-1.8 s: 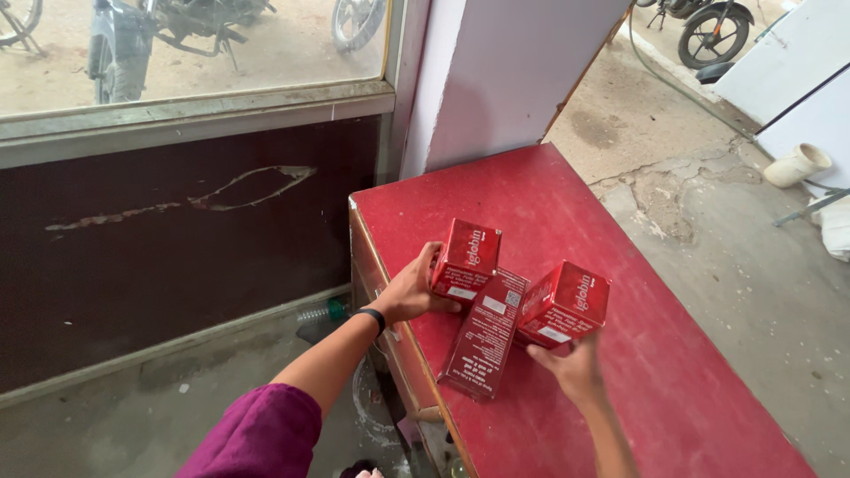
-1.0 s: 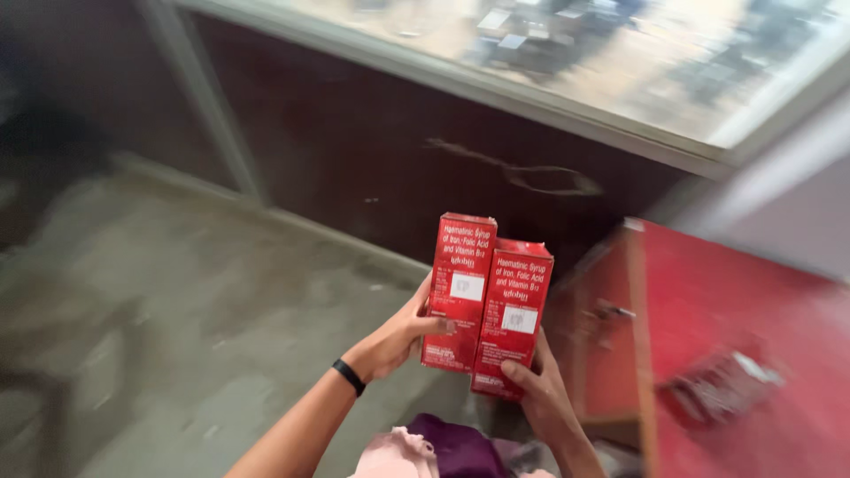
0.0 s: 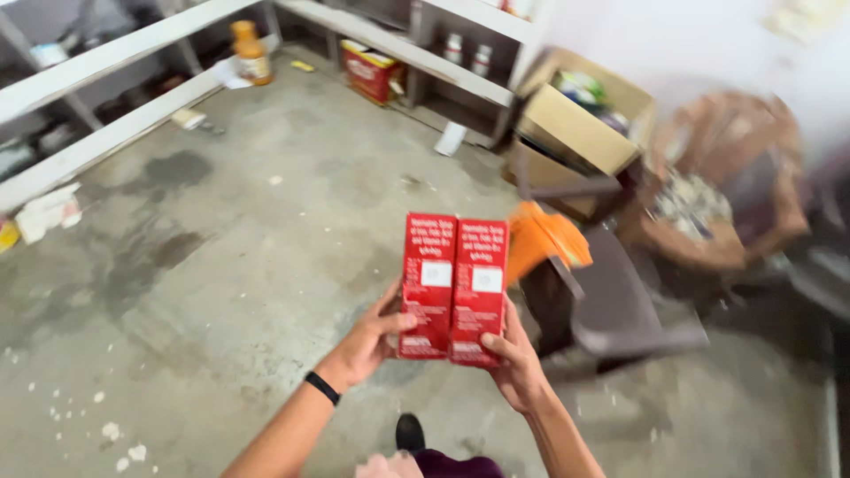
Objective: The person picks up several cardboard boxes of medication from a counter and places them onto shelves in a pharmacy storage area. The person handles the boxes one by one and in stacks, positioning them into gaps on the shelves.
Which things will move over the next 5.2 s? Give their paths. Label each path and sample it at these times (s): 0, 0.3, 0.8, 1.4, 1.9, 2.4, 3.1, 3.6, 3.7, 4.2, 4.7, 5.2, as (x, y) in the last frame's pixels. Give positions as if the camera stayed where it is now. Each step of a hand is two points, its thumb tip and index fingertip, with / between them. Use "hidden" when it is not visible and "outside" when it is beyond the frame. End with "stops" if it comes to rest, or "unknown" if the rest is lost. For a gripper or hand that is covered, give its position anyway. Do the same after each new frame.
red Iglobin syrup box: (428, 287) (320, 176) (199, 1) outside outside outside outside outside outside outside hidden hidden
red Iglobin syrup box: (479, 292) (366, 163) outside outside outside outside outside outside outside outside hidden hidden
left hand: (415, 322)/(416, 275) (321, 214)/(303, 181) (206, 38)/(191, 28) outside outside outside outside outside outside outside outside outside
right hand: (488, 337)/(489, 288) (386, 206)/(378, 178) (262, 39)/(261, 30) outside outside outside outside outside outside outside outside outside

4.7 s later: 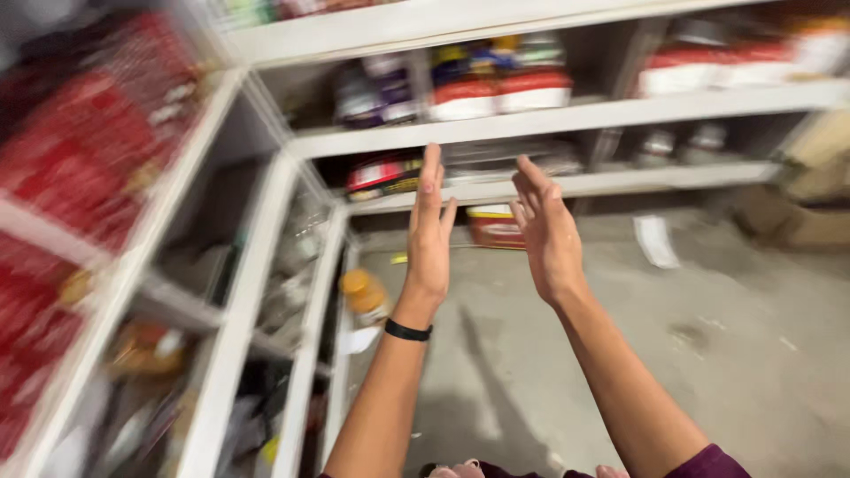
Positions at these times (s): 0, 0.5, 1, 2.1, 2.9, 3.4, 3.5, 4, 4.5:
left hand: (422, 183)/(430, 144) outside unknown
right hand: (558, 187)/(526, 160) outside unknown

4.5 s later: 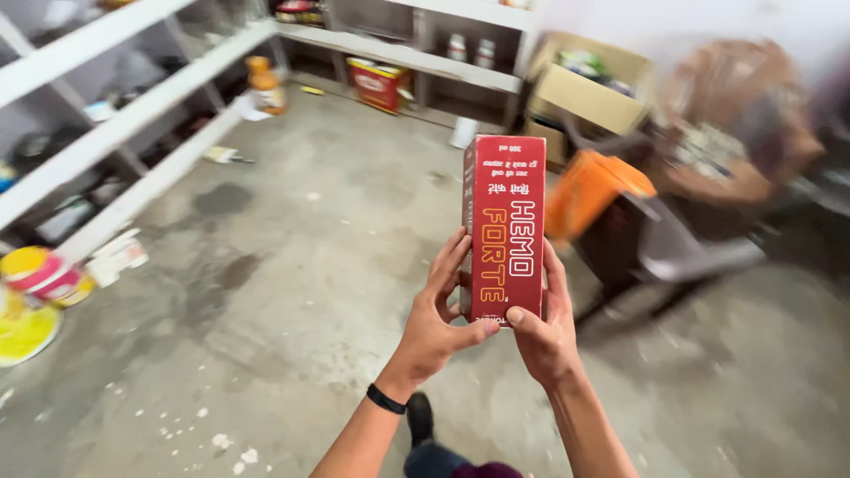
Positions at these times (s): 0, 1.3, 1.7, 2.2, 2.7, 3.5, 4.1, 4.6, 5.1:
dark red Hemo Forte box: (505, 231) outside outside outside outside outside outside outside outside
left hand: (497, 328)/(470, 233) outside outside outside outside outside outside outside outside
right hand: (514, 312)/(533, 235) outside outside outside outside outside outside outside outside

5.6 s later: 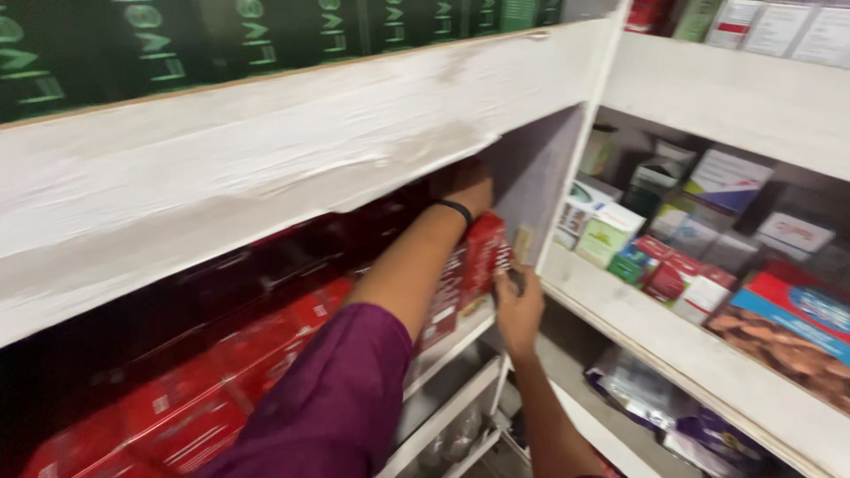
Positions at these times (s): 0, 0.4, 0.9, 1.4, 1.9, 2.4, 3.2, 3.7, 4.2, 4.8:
dark red Hemo Forte box: (502, 259) (507, 234) (502, 233) (512, 238) (503, 237) (463, 345) hidden hidden hidden hidden
left hand: (481, 194)/(478, 191) (504, 204)/(502, 190) (517, 207)/(509, 175) (529, 203)/(504, 174) (537, 239)/(509, 182) outside/(445, 432) unknown
right hand: (501, 273)/(511, 266) (501, 279)/(524, 254) (492, 279)/(500, 251) (482, 297)/(505, 245) (518, 303)/(513, 285) outside unknown

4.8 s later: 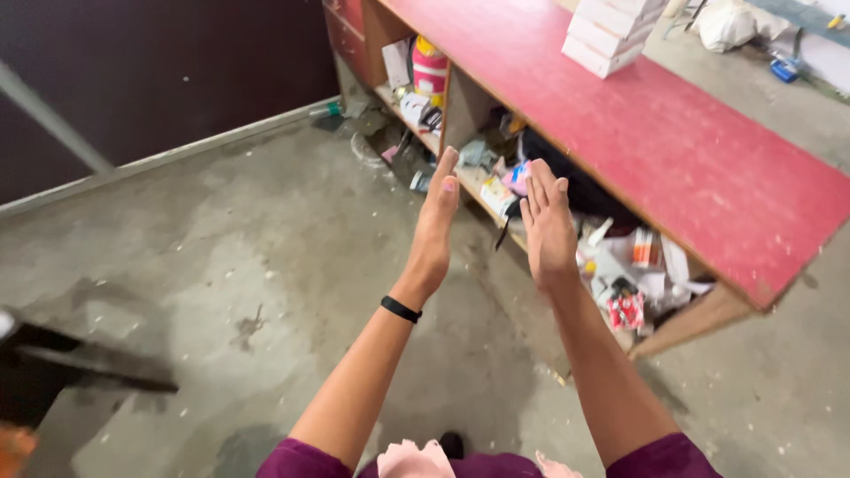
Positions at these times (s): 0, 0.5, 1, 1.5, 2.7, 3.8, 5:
stack of two white and orange tablet boxes: (627, 8) (627, 8) (627, 8) outside (653, 38) (266, 280) hidden
left hand: (446, 181)/(448, 146) (531, 78)/(535, 75) (630, 25)/(617, 32) (671, 38)/(645, 26) (566, 81)/(563, 102) (228, 322)/(216, 327) unknown
right hand: (567, 179)/(539, 158) (649, 126)/(633, 119) (818, 60)/(808, 62) (752, 47)/(734, 46) (677, 84)/(673, 85) (255, 202)/(233, 236) unknown

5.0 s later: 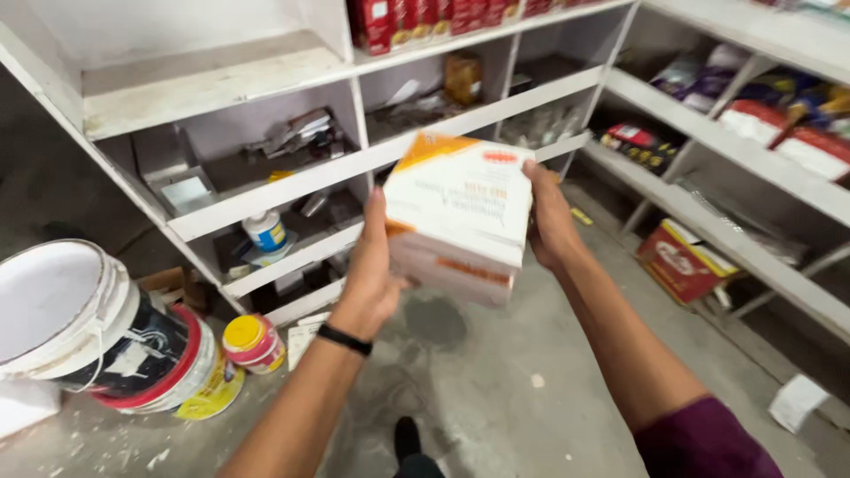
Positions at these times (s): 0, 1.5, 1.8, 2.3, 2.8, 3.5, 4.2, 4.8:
stack of two white and orange tablet boxes: (458, 215) (294, 2) (294, 3) outside hidden hidden hidden hidden
left hand: (375, 191)/(412, 196) (260, 13)/(264, 24) (273, 14)/(265, 30) (357, 32)/(362, 32) (553, 88)/(572, 93) outside unknown
right hand: (529, 164)/(500, 169) (314, 29)/(287, 4) (314, 32)/(292, 7) (387, 35)/(388, 27) (636, 158)/(650, 165) outside unknown

